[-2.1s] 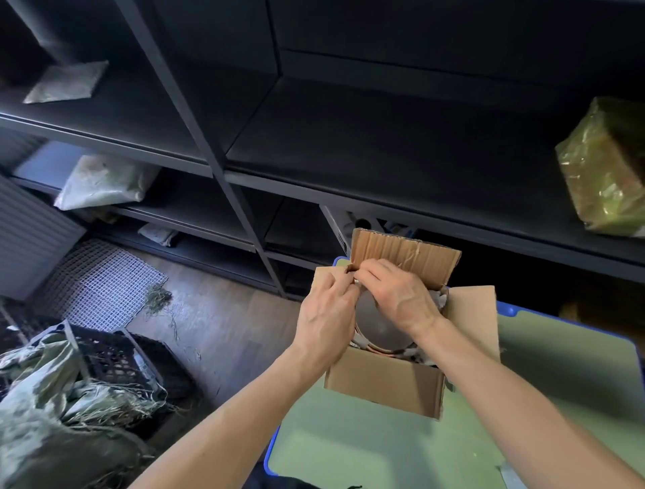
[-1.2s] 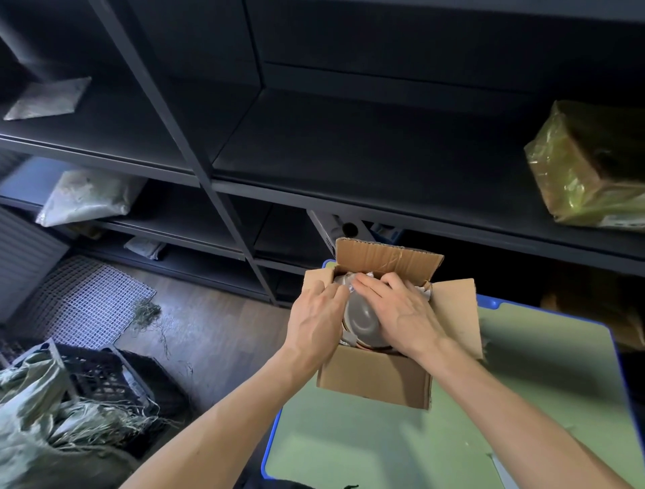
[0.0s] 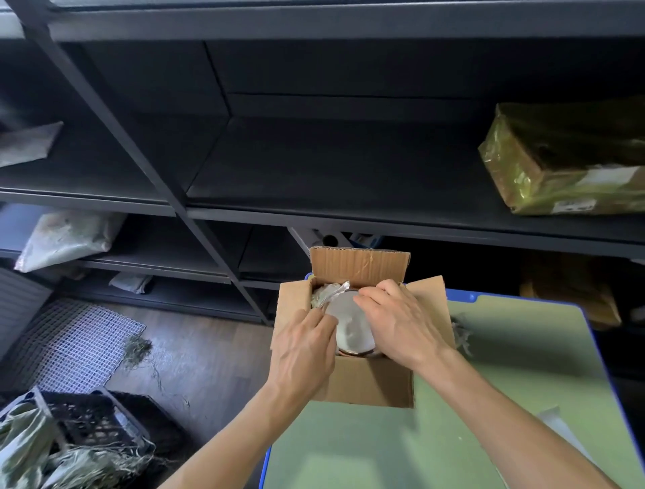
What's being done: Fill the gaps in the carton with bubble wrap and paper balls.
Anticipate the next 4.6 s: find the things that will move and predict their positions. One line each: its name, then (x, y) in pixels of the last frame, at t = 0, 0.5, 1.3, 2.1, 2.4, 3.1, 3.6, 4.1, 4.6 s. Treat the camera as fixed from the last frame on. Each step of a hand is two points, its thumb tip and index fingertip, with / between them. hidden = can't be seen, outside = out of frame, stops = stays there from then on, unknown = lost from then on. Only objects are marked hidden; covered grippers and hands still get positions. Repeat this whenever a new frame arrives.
white crumpled paper ball: (461, 333) (461, 333) (461, 333) (503, 385) (473, 381) (357, 343) (340, 343) (318, 337) (316, 341)
left hand: (327, 328)/(327, 338) (410, 362)/(399, 378) (452, 396)/(443, 383) (509, 390)/(497, 374) (462, 381)/(461, 372) (307, 342)/(318, 327) (309, 324)/(317, 328) (311, 317)/(322, 323) (323, 323)/(324, 322)
right hand: (382, 320)/(363, 309) (442, 333)/(426, 321) (469, 366)/(466, 342) (495, 391)/(500, 376) (481, 390)/(463, 363) (360, 349)/(355, 336) (341, 345)/(339, 339) (325, 335)/(323, 331) (318, 340)/(325, 336)

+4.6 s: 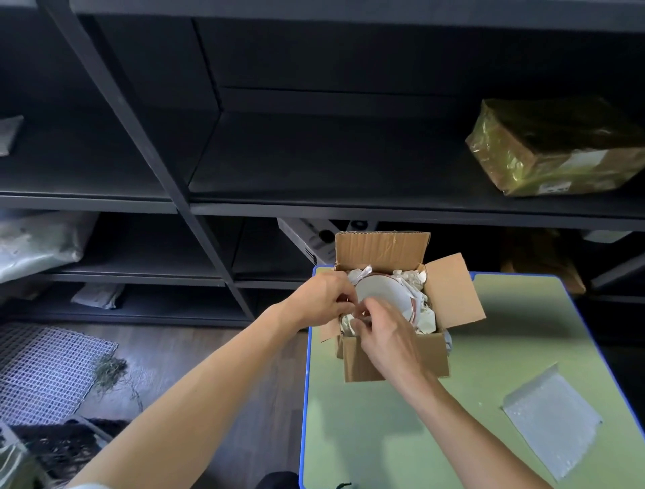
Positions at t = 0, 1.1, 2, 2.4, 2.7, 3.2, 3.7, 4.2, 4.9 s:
left hand: (355, 306)/(355, 306) (348, 304)/(352, 305) (347, 318)/(352, 309) (347, 307)/(353, 310) (348, 316)/(352, 321) (346, 285)/(337, 286) (342, 288)/(344, 288) (344, 271)/(343, 278) (349, 281)/(357, 274)
right hand: (354, 322)/(360, 317) (352, 333)/(359, 343) (369, 344)/(359, 335) (360, 350)/(348, 332) (357, 347)/(350, 341) (360, 350)/(353, 333) (358, 346)/(352, 341) (360, 346)/(352, 340) (359, 317)/(349, 309)

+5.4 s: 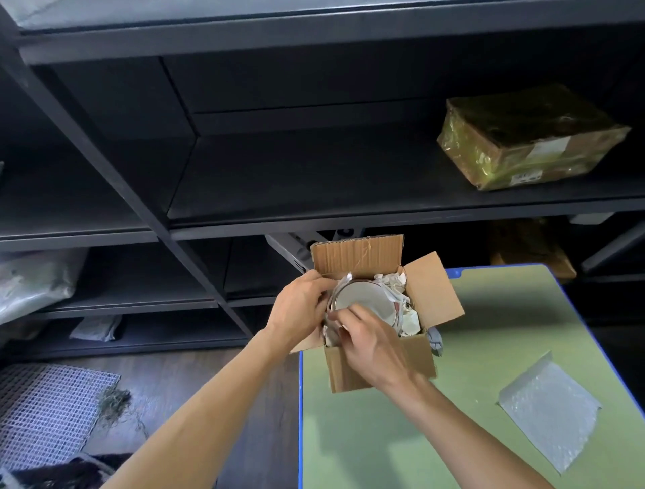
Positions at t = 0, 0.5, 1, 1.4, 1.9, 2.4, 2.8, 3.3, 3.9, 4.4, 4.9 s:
crumpled lavender paper wad: hidden hidden (435, 306) (435, 306) (445, 307) (466, 344) (476, 352) (490, 346) (373, 329) (323, 305) (321, 300)
crumpled bubble wrap strip: (338, 287) (333, 299) (333, 299) (333, 299) (333, 299) (333, 299) (333, 299) (333, 299) (333, 299) hidden hidden
left hand: (328, 292)/(339, 289) (414, 346)/(409, 353) (473, 349)/(457, 335) (436, 337)/(413, 340) (456, 338)/(453, 348) (449, 354)/(455, 343) (469, 353)/(458, 345) (496, 354)/(487, 346) (381, 328)/(376, 333) (315, 325)/(313, 318) (316, 315)/(312, 316)
right hand: (338, 330)/(331, 321) (430, 353)/(425, 355) (486, 356)/(472, 339) (481, 338)/(471, 326) (489, 341)/(478, 330) (488, 357)/(472, 330) (499, 357)/(484, 346) (502, 331)/(485, 334) (384, 316)/(371, 315) (340, 302)/(321, 293) (330, 288)/(315, 288)

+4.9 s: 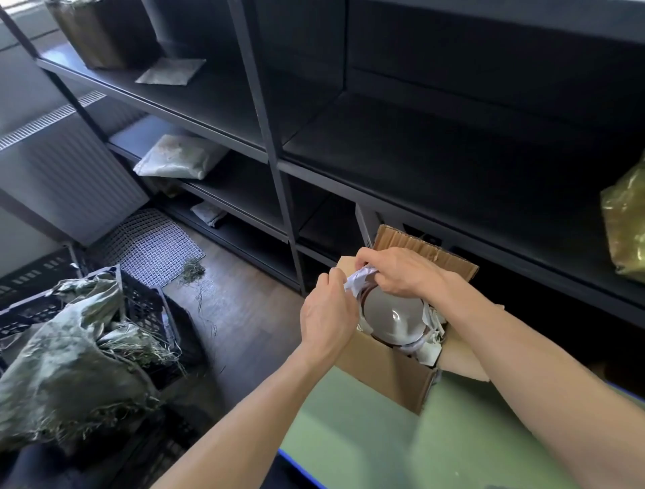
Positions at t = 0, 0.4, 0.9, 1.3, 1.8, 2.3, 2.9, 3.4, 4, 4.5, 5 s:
crumpled lavender paper wad: (359, 279) (369, 285) (364, 282) (358, 286) (359, 286) (363, 290) (362, 299) (361, 301) (356, 303) (358, 300) (364, 296)
left hand: (345, 288)/(341, 286) (362, 299)/(355, 301) (362, 285)/(354, 303) (362, 286)/(349, 295) (357, 285)/(348, 288) (350, 313)/(351, 311) (345, 308)/(347, 293) (343, 312)/(354, 303) (341, 300)/(349, 301) (341, 304)/(347, 300) (347, 306)/(351, 303)
right hand: (373, 274)/(361, 267) (385, 274)/(369, 274) (371, 274)/(362, 269) (377, 275)/(369, 274) (376, 275)/(368, 276) (384, 280)/(376, 281) (391, 297)/(368, 283) (384, 295)/(364, 276) (351, 306)/(364, 280) (349, 307)/(364, 285) (368, 317)/(378, 277)

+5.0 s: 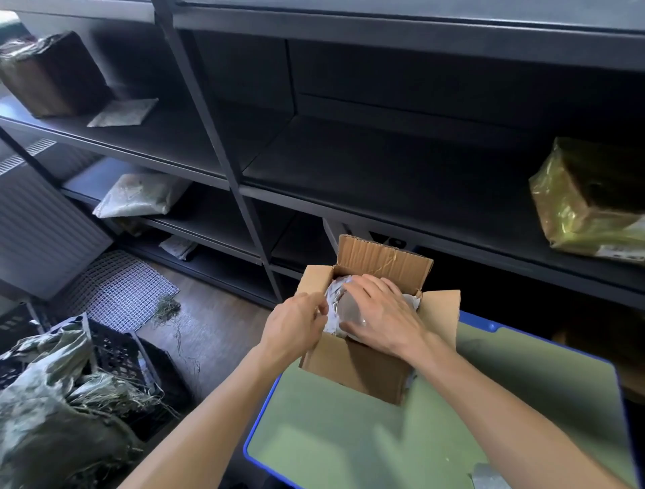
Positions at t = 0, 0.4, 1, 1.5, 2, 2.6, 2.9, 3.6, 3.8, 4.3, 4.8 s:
crumpled lavender paper wad: hidden (417, 378) (426, 363) (431, 354) (491, 378) (482, 378) (420, 345) (409, 321) (402, 320) (402, 326) (400, 328)
left hand: (319, 314)/(323, 311) (386, 333)/(381, 339) (463, 404)/(446, 367) (420, 375)/(437, 358) (497, 399)/(493, 387) (465, 343)/(483, 312) (407, 311)/(420, 291) (422, 300)/(425, 296) (412, 300)/(417, 302) (401, 306)/(400, 306) (404, 327)/(414, 313)
right hand: (340, 321)/(345, 282) (395, 334)/(396, 297) (481, 389)/(482, 355) (487, 407)/(484, 386) (502, 377)/(492, 359) (484, 335)/(477, 326) (425, 306)/(416, 301) (407, 326)/(415, 307) (400, 340)/(409, 318) (401, 356)/(405, 332) (391, 369)/(385, 356)

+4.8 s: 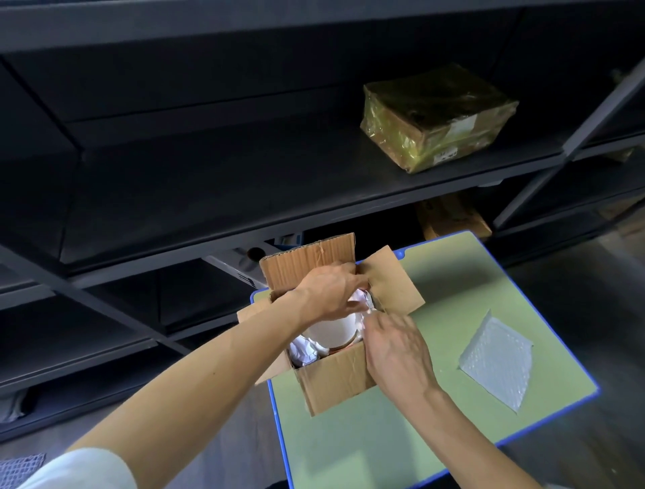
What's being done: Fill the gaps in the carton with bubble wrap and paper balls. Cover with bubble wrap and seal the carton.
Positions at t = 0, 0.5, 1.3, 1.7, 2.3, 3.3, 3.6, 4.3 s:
square bubble wrap sheet: (497, 360) (497, 360) (497, 360) (497, 360) (497, 360) (497, 360) (497, 360) (495, 345)
left hand: (367, 304)/(363, 286) (369, 312)/(358, 282) (379, 328)/(356, 276) (365, 319)/(361, 292) (379, 349)/(372, 330) (471, 369)/(458, 353) (485, 355)/(464, 338) (466, 340)/(464, 350)
right hand: (382, 346)/(373, 340) (379, 353)/(379, 354) (381, 342)/(379, 341) (385, 336)/(383, 340) (400, 339)/(394, 341) (477, 356)/(461, 341) (523, 367)/(505, 344) (511, 352)/(507, 320)

